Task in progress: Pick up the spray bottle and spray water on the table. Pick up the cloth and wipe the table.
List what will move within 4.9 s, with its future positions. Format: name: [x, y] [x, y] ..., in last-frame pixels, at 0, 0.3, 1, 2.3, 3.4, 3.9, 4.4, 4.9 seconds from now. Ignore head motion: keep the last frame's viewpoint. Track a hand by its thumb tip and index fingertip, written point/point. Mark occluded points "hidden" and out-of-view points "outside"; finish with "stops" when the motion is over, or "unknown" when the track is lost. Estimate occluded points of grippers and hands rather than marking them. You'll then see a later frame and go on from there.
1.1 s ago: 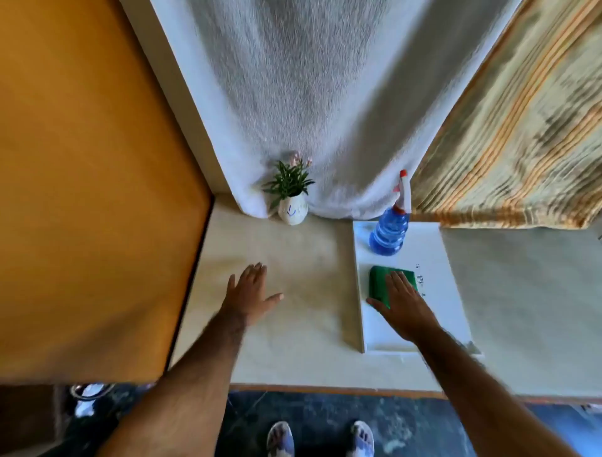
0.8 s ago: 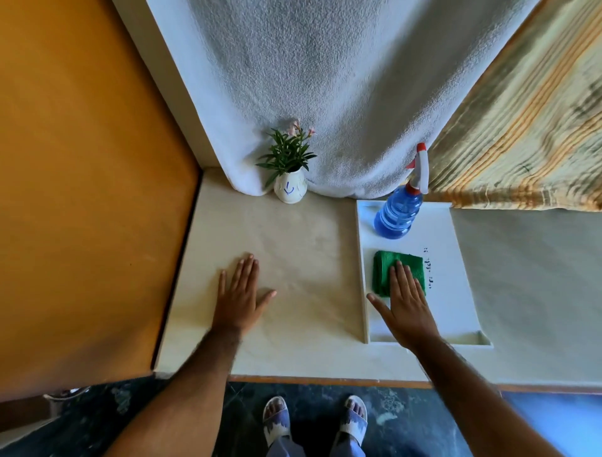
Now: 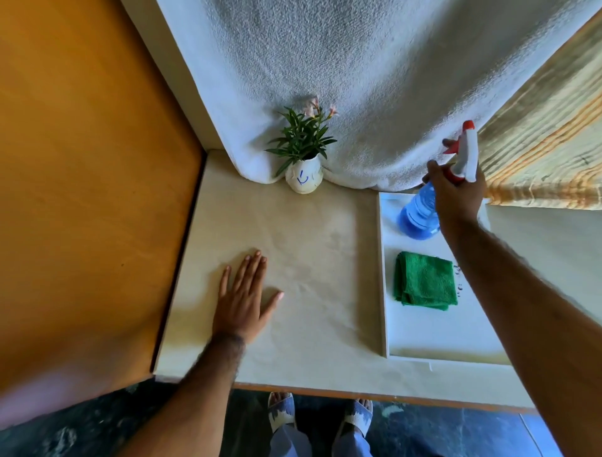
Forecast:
blue spray bottle: [436, 193] [369, 223] [327, 251] [430, 193] stops
folded green cloth: [425, 281] [425, 281] [425, 281] [425, 281] [386, 259] [287, 192] [287, 211] [297, 200]
right hand: [433, 166]/[442, 153] [347, 184]/[351, 179] [294, 199]/[308, 211] [429, 164]/[440, 155] [405, 272]/[389, 246] [299, 202]/[282, 188] [307, 214]/[285, 208] [318, 205]/[295, 198]

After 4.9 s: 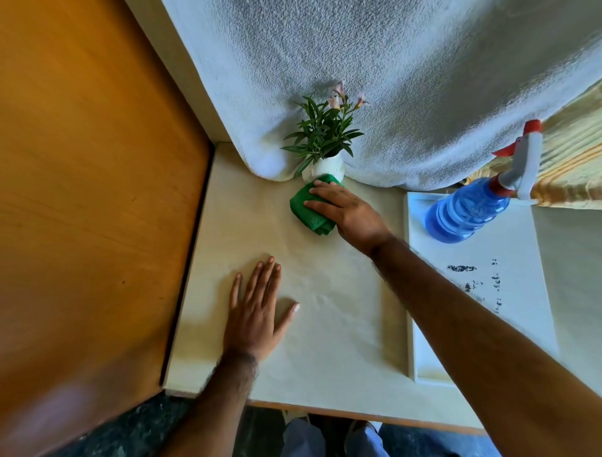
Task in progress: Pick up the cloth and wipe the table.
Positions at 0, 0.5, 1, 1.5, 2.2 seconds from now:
folded green cloth: [316, 204] [308, 198] [302, 218] [315, 214] [442, 272]
right hand: [339, 209]/[313, 200] [321, 201]/[303, 199] [329, 223]/[299, 210] [342, 224]/[312, 206] [461, 285]/[448, 256]

